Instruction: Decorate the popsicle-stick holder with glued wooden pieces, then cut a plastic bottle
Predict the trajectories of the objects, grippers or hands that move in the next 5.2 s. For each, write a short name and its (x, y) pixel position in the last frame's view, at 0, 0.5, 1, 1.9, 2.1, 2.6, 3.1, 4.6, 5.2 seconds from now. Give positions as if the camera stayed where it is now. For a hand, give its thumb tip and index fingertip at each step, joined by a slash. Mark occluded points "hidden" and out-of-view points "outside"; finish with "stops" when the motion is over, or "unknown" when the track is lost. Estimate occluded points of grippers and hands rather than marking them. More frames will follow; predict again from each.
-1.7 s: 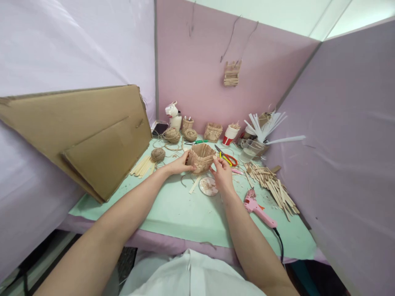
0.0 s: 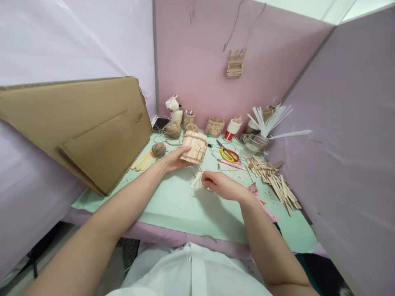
pink hot glue gun: (262, 206) (262, 206) (262, 206) (262, 206) (262, 206) (262, 206) (259, 203) (242, 198) (240, 197)
small wooden piece: hidden hidden hidden (210, 176) (205, 179) (206, 182) (195, 170) (196, 184) (195, 184)
left hand: (193, 147)/(199, 148) (193, 148)/(197, 148) (194, 149)/(190, 141) (192, 161)/(190, 161) (206, 181)/(204, 179) (205, 183)/(203, 185) (199, 169)/(195, 173) (200, 184)/(199, 187) (200, 185)/(200, 187)
right hand: (208, 183)/(206, 187) (210, 196)/(204, 198) (207, 192)/(207, 196) (212, 178)/(212, 181) (209, 182)/(209, 185) (214, 184)/(210, 187) (260, 212)/(263, 207) (241, 206)/(232, 219) (238, 204)/(232, 219)

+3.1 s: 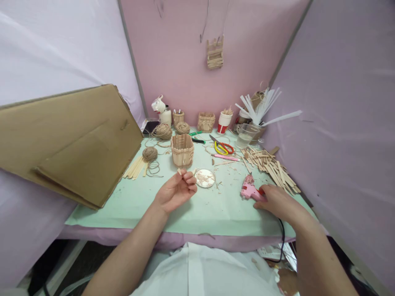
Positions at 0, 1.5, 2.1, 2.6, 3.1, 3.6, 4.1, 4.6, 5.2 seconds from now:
pink hot glue gun: (256, 193) (229, 193) (227, 192) (227, 193) (245, 181) (248, 202) stops
small wooden piece: (181, 171) (182, 185) (181, 186) (182, 186) (188, 174) (190, 174) (188, 173) (197, 170) (209, 157)
left hand: (183, 170)/(182, 174) (184, 186)/(187, 188) (184, 186)/(188, 187) (185, 185)/(187, 187) (184, 171)/(184, 175) (189, 173)/(188, 175) (185, 171)/(185, 173) (179, 165)/(170, 157) (184, 164)/(180, 143)
right hand: (258, 202)/(261, 197) (227, 202)/(223, 215) (225, 200)/(223, 215) (226, 201)/(226, 216) (247, 190)/(249, 194) (241, 187)/(240, 184) (192, 171)/(192, 174) (201, 167)/(202, 173) (213, 153)/(213, 158)

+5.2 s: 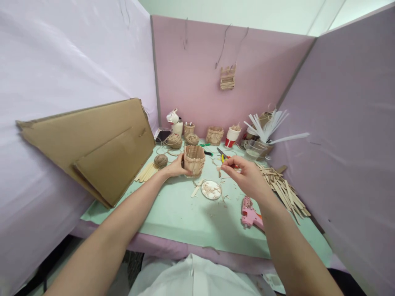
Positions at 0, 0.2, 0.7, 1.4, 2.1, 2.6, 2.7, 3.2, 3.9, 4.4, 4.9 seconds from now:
small wooden piece: (219, 169) (210, 156) (189, 149) (186, 152) (187, 153) (187, 154) (187, 154) hidden hidden hidden hidden
left hand: (193, 173)/(190, 153) (192, 162)/(187, 152) (189, 159)/(188, 154) (189, 160)/(190, 156) (189, 161)/(191, 159) (189, 160)/(192, 159) (189, 160)/(192, 159) (188, 158)/(191, 156) (194, 167)/(192, 156) (194, 168)/(193, 157) (192, 162)/(190, 153)
right hand: (224, 165)/(223, 170) (214, 153)/(213, 158) (190, 149)/(191, 152) (188, 149)/(189, 153) (186, 150)/(188, 152) (186, 149)/(187, 151) (186, 149)/(187, 151) (191, 144)/(189, 145) (198, 160)/(195, 160) (197, 161)/(195, 161) (210, 162)/(207, 157)

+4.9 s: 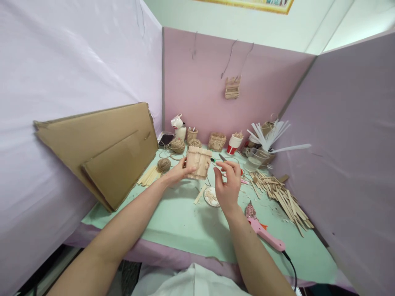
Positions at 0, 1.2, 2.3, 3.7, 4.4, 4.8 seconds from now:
popsicle-stick holder with twine trim: (197, 163) (197, 163) (198, 167) (202, 171) (194, 161) (194, 163)
left hand: (197, 167)/(194, 158) (196, 168)/(197, 160) (196, 174)/(195, 161) (202, 172)/(201, 166) (195, 164)/(187, 156) (196, 165)/(187, 157)
right hand: (217, 169)/(215, 164) (205, 182)/(201, 182) (201, 180)/(202, 184) (205, 180)/(203, 185) (205, 175)/(209, 176) (208, 174)/(208, 172)

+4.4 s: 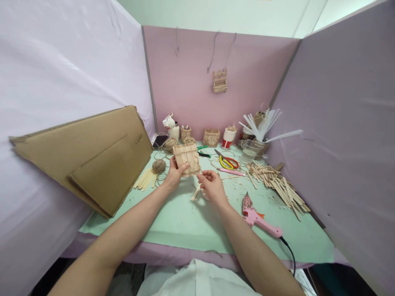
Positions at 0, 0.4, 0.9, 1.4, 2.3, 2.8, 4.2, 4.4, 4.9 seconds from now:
popsicle-stick holder with twine trim: (187, 160) (188, 161) (191, 163) stops
left hand: (188, 163)/(180, 155) (190, 163)/(180, 156) (193, 164)/(186, 159) (192, 164)/(185, 158) (192, 163)/(186, 159) (191, 164)/(191, 159) (193, 166)/(198, 161) (193, 167)/(198, 160) (193, 165)/(196, 159)
right hand: (198, 173)/(203, 173) (201, 171)/(201, 169) (205, 173)/(196, 171) (203, 174)/(196, 169) (206, 172)/(200, 171) (206, 173)/(200, 170) (206, 174)/(203, 171) (206, 175)/(203, 172) (210, 176)/(205, 170)

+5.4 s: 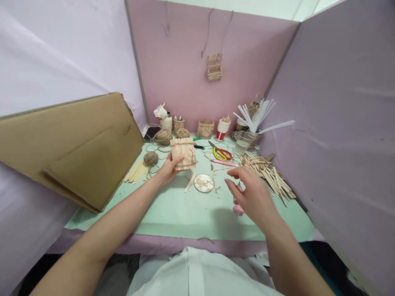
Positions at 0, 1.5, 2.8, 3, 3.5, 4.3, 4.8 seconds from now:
pink hot glue gun: (239, 207) (208, 171) (209, 171) (209, 171) (209, 171) (212, 174) (237, 192)
left hand: (184, 156)/(183, 150) (190, 165)/(184, 153) (191, 165)/(184, 153) (191, 165)/(184, 153) (191, 165)/(184, 153) (190, 165)/(176, 149) (190, 162)/(180, 151)
right hand: (228, 181)/(227, 178) (209, 178)/(204, 172) (210, 177)/(204, 174) (210, 178)/(204, 174) (209, 178)/(204, 173) (216, 182)/(213, 180) (230, 187)/(232, 182)

